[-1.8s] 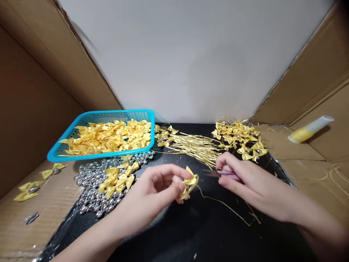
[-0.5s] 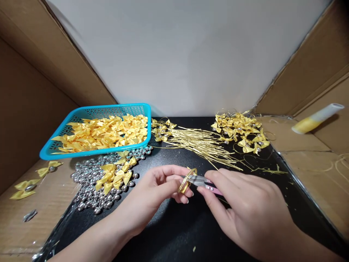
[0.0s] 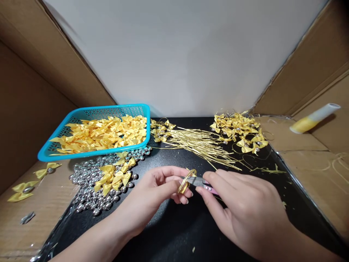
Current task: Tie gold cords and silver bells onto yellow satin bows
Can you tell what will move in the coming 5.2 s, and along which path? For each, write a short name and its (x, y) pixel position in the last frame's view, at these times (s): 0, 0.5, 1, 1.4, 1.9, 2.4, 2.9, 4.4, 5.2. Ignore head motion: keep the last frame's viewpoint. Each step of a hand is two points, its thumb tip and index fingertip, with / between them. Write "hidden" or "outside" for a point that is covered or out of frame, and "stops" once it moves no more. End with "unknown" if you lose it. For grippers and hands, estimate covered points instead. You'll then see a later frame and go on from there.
yellow satin bow with silver bell: (187, 183) (177, 163) (189, 172) (191, 171) (190, 175) (191, 179) (189, 176) hidden hidden
pink thread snips: (206, 185) (217, 164) (209, 167) (203, 170) stops
left hand: (189, 180)/(193, 178) (179, 166)/(180, 162) (187, 174)/(190, 168) (185, 180)/(186, 181) (192, 195)/(192, 176) (182, 187)/(184, 190) (186, 183)/(183, 180) (185, 181)/(186, 182) (232, 198)/(242, 193)
right hand: (203, 184)/(204, 184) (204, 162)/(221, 169) (197, 170)/(196, 169) (201, 180)/(204, 177) (199, 173)/(199, 179) (199, 179)/(199, 188) (202, 183)/(198, 172) (257, 125)/(253, 124) (249, 134)/(248, 130)

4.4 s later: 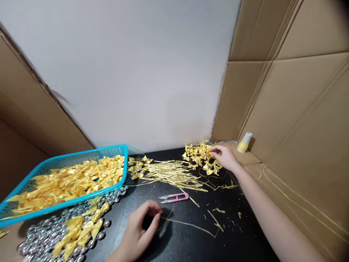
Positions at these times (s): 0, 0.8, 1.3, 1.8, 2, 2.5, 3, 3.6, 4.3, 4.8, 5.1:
spool of gold thread: (245, 143) (245, 143) (245, 143) (245, 143) (245, 143) (245, 143) (245, 143) (221, 142) (158, 164) (176, 211) (159, 247)
left hand: (159, 214)/(160, 216) (199, 221)/(207, 214) (208, 184)/(210, 176) (159, 219)/(165, 213) (159, 218)/(164, 212) (176, 212)/(182, 212) unknown
right hand: (213, 152)/(211, 151) (212, 159)/(212, 155) (229, 148)/(230, 145) (212, 162)/(211, 158) (207, 167)/(205, 162) (221, 160)/(219, 154) (298, 156)/(291, 164) (299, 138)/(299, 148) (277, 214)/(275, 220) (281, 143)/(287, 156) (249, 176)/(254, 182)

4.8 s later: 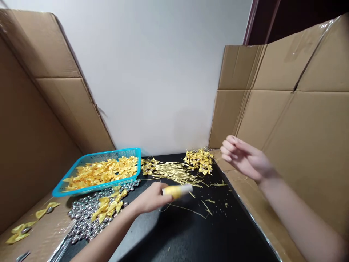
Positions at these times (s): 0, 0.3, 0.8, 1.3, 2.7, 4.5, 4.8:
spool of gold thread: (177, 191) (165, 210) (173, 210) (170, 190) (169, 209) (232, 151) (229, 151)
left hand: (172, 197)/(171, 199) (160, 201)/(165, 204) (164, 207)/(161, 207) (160, 195)/(173, 199) (158, 222)/(157, 212) unknown
right hand: (231, 144)/(237, 151) (222, 165)/(226, 170) (228, 170)/(231, 176) (214, 175)/(213, 178) (198, 192)/(214, 205) (231, 147)/(233, 146) (224, 148)/(227, 144)

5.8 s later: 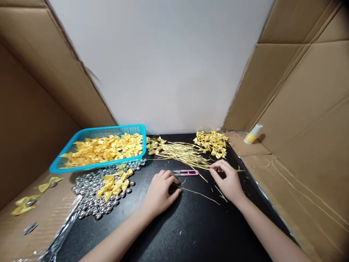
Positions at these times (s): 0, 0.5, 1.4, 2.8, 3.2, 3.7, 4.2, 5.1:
length of gold cord: (195, 192) (187, 172) (164, 191) hidden (153, 235) (165, 261) hidden (179, 151)
left hand: (179, 189)/(178, 188) (171, 179)/(169, 186) (154, 176)/(150, 185) (146, 166)/(153, 180) (149, 191)/(156, 195) (158, 194)/(146, 206) (172, 133)/(170, 150) (176, 146)/(174, 162)
right hand: (210, 170)/(209, 173) (193, 194)/(189, 189) (184, 197)/(188, 208) (150, 188)/(154, 178) (177, 194)/(179, 206) (191, 199)/(199, 210) (186, 146)/(197, 158) (190, 151)/(186, 149)

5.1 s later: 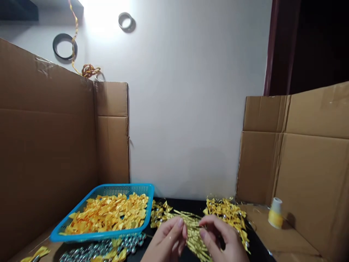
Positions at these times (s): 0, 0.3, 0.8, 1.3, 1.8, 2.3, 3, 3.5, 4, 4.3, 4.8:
length of gold cord: (191, 227) (189, 233) (186, 235) (195, 240) (190, 229) (191, 230) (190, 237) (192, 238) (189, 242) stops
left hand: (187, 219)/(183, 243) (191, 225)/(187, 257) (187, 220)/(194, 236) (197, 236)/outside (188, 222)/(185, 247) (192, 231)/(191, 258) (188, 235)/(189, 259) (192, 239)/outside (188, 235)/(180, 261) (190, 238)/outside (193, 238)/(196, 261)
right hand: (201, 228)/(197, 226) (191, 236)/(185, 234) (192, 240)/(192, 249) (200, 235)/(200, 247) (198, 232)/(192, 233) (194, 235)/(189, 231) (193, 237)/(193, 246) (193, 240)/(191, 244) (193, 248)/(194, 249) (194, 250)/(195, 253) (195, 246)/(194, 252)

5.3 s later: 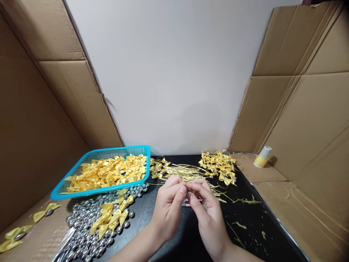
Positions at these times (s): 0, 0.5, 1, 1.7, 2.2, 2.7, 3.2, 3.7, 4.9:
length of gold cord: (187, 187) (185, 185) (184, 183) (186, 186) (185, 187) (186, 189) (184, 191) (184, 196) (189, 178)
left hand: (186, 186)/(188, 210) (182, 183)/(179, 207) (178, 178)/(174, 202) (183, 185)/(174, 206) (184, 189)/(168, 208) (185, 189)/(168, 206) (183, 193)/(164, 206) (183, 196)/(163, 205) (184, 177)/(189, 195)
right hand: (189, 192)/(182, 183) (187, 201)/(189, 180) (190, 194)/(186, 179) (191, 188)/(186, 182) (190, 192)/(184, 188) (192, 189)/(184, 187) (189, 190)/(183, 188) (185, 193)/(182, 196) (196, 179)/(200, 181)

